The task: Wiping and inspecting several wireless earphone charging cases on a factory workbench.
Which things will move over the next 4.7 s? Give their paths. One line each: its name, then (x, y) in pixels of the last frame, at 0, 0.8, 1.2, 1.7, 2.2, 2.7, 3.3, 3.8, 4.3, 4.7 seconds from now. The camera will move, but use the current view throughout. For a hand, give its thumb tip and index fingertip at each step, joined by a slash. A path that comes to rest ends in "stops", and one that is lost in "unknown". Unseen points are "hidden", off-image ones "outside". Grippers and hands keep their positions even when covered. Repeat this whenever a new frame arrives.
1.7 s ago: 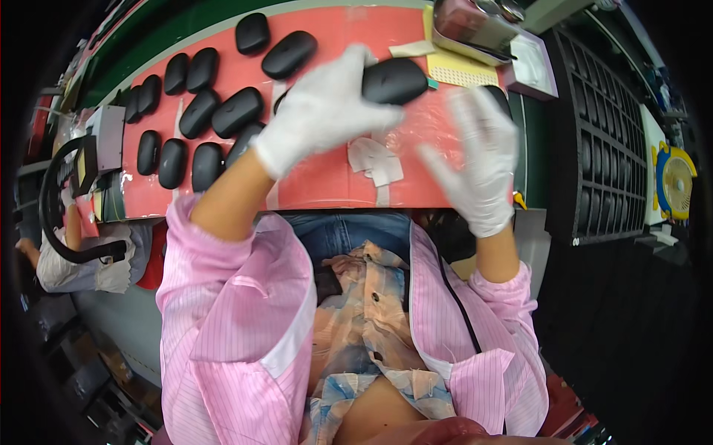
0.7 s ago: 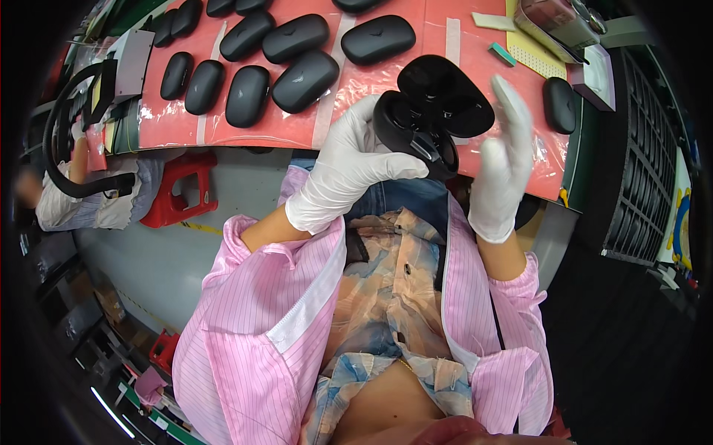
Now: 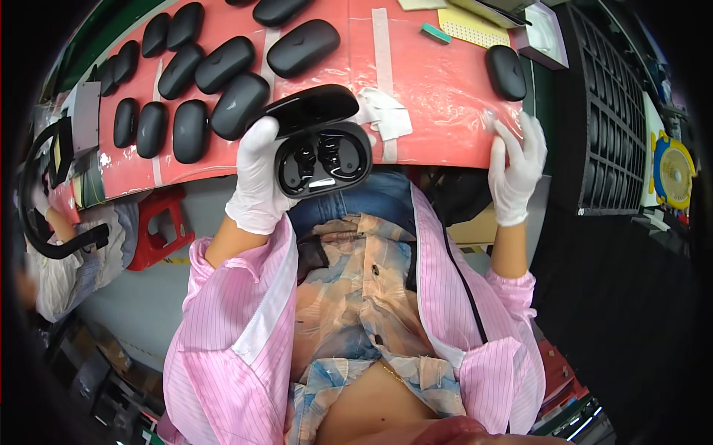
black earphone charging case: (320, 145) (136, 212) (132, 212) (125, 337) (190, 212) (222, 133) (220, 142) (247, 152) (302, 159) (339, 134)
small white wiping cloth: (384, 112) (388, 85) (367, 86) (380, 125) (342, 81) outside (273, 140) (289, 124) (297, 166) (390, 89)
left hand: (263, 114)/(335, 91) (124, 227)/(133, 206) (117, 221)/(125, 203) (112, 297)/(110, 266) (170, 286)/(212, 127) (142, 158)/(228, 74) (133, 155)/(246, 58) (175, 153)/(273, 72) (254, 109)/(322, 81) (255, 56)/(357, 71)
right hand: (501, 135)/(500, 126) (399, 91)/(396, 76) (404, 100)/(406, 84) (405, 110)/(402, 106) (349, 93)/(349, 77) outside (340, 124)/(290, 128) (341, 120)/(305, 118) (356, 147)/(309, 151) (436, 96)/(406, 78)

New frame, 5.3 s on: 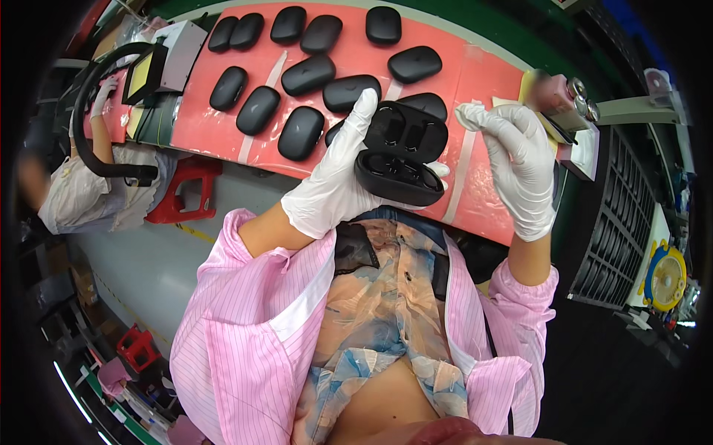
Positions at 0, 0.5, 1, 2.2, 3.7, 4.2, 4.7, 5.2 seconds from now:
black earphone charging case: (401, 156) (410, 146) (420, 151) (442, 161) (413, 135) (418, 165) (402, 151) (406, 158)
small white wiping cloth: (469, 115) (470, 133) (454, 131) hidden (399, 181) (468, 114) (454, 169) (445, 169)
left hand: (363, 89)/(428, 123) (384, 102)/(423, 110) (412, 119)/(434, 128) (438, 174)/(439, 102) (384, 103)/(425, 110) (403, 110)/(433, 126) (381, 95)/(428, 132) (388, 99)/(451, 123)
right hand: (480, 139)/(464, 121) (466, 147)/(459, 135) (458, 157)/(450, 128) (452, 164)/(441, 138) (419, 192)/(398, 179) (473, 139)/(462, 116) (462, 183)/(452, 163) (457, 184)/(441, 167)

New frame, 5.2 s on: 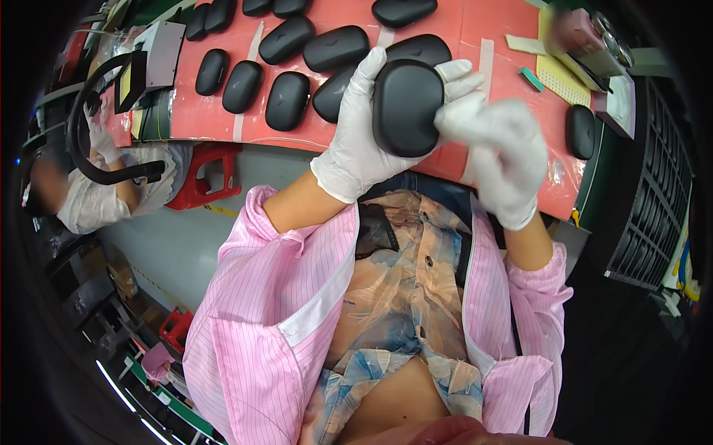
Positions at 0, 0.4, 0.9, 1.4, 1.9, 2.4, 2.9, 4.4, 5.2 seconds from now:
black earphone charging case: (407, 108) (403, 103) (487, 121) (546, 126) (670, 210) hidden hidden hidden hidden
black earphone charging case: (579, 131) (579, 131) (579, 131) (571, 116) (681, 220) hidden hidden hidden hidden
black earphone charging case: (421, 49) (421, 49) (421, 49) (409, 64) (422, 71) (430, 60) (477, 76) (425, 136) (282, 200)
small white wiping cloth: (455, 118) (432, 161) (458, 143) (481, 128) (481, 128) (481, 128) (481, 128) (481, 128) (465, 121)
left hand: (370, 43)/(458, 63) (360, 42)/(456, 54) (475, 112)/(467, 64) (407, 84)/(418, 35) (439, 88)/(431, 51) (450, 81)/(434, 48) (489, 104)/(472, 52) (400, 123)/(425, 104) (229, 194)/(316, 162)
right hand: (471, 135)/(445, 115) (457, 176)/(433, 164) (481, 153)/(503, 114) (548, 139)/(563, 127) (666, 218)/(673, 221) (678, 171)/(685, 180) unknown

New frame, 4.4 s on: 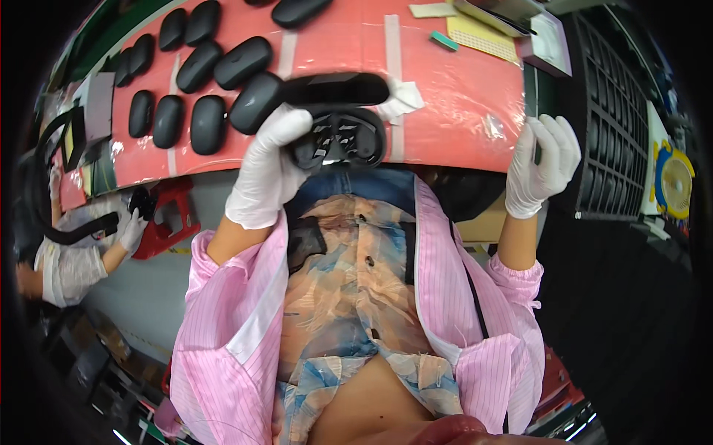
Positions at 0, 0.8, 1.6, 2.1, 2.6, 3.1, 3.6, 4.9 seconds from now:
black earphone charging case: (338, 122) (223, 224) (207, 181) (158, 197) (157, 206) (186, 169) (221, 149) (288, 124)
small white wiping cloth: (402, 100) (384, 99) (380, 98) (381, 100) (380, 105) (216, 152) (284, 128) (294, 126)
left hand: (305, 116)/(334, 92) (173, 229)/(248, 178) (181, 183)/(199, 170) (132, 200)/(139, 191) (141, 225)/(143, 212) (130, 206)/(177, 102) (167, 165)/(244, 75) (231, 74)/(297, 73)
right hand: (527, 123)/(530, 120) (392, 104)/(381, 92) (392, 100)/(375, 88) (394, 96)/(376, 80) (394, 106)/(377, 95) (250, 140)/(221, 141) (303, 128)/(280, 118) (324, 144)/(294, 137)

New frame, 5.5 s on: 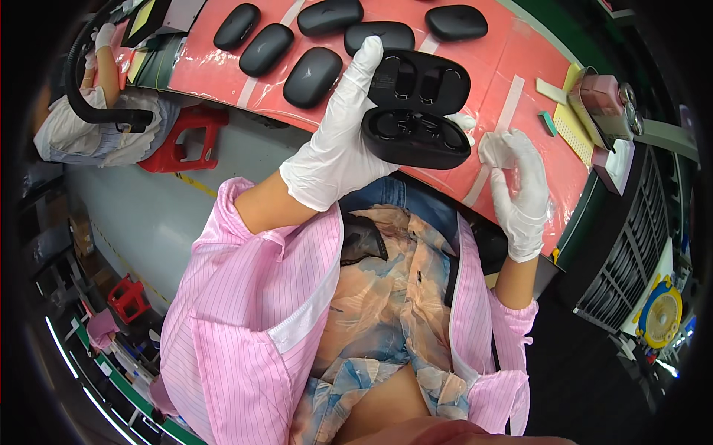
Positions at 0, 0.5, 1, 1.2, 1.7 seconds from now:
black earphone charging case: (416, 111) (423, 118) (447, 119) (433, 141) (446, 127)
small white wiping cloth: (494, 149) (508, 130) (425, 142) (478, 127) (486, 128)
left hand: (364, 37)/(441, 66) (380, 45)/(450, 83) (421, 96)/(445, 106) (425, 105)/(453, 123) (439, 145)/(448, 68)
right hand: (497, 168)/(504, 138) (510, 143)/(510, 131) (458, 158)/(454, 139) (483, 147)/(479, 117) (481, 137)/(474, 113)

